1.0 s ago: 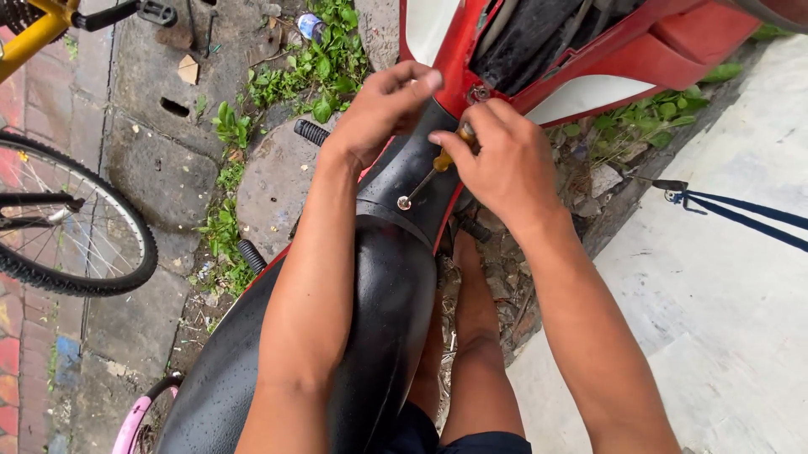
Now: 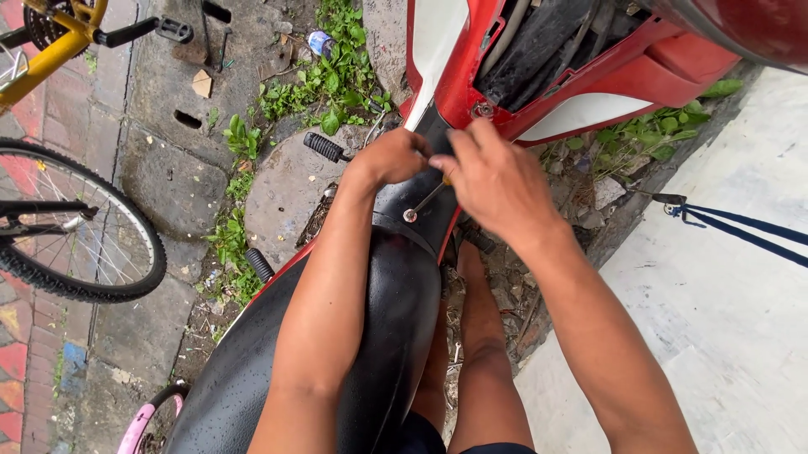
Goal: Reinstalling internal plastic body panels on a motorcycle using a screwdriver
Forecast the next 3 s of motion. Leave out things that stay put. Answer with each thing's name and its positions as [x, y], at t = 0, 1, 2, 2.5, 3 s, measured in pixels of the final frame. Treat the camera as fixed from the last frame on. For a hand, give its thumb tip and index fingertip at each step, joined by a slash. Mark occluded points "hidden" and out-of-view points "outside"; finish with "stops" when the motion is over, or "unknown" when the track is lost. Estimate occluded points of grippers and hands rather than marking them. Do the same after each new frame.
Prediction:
yellow-handled screwdriver: [446, 180] [440, 181] [434, 211] [424, 199] [444, 192]
left hand: [430, 164]/[435, 164] [423, 180]/[439, 178] [412, 252]/[402, 238] [426, 249]/[414, 252] [425, 248]/[414, 254]
right hand: [441, 160]/[450, 145] [442, 161]/[456, 130] [445, 191]/[447, 163] [444, 191]/[431, 155] [464, 191]/[474, 143]

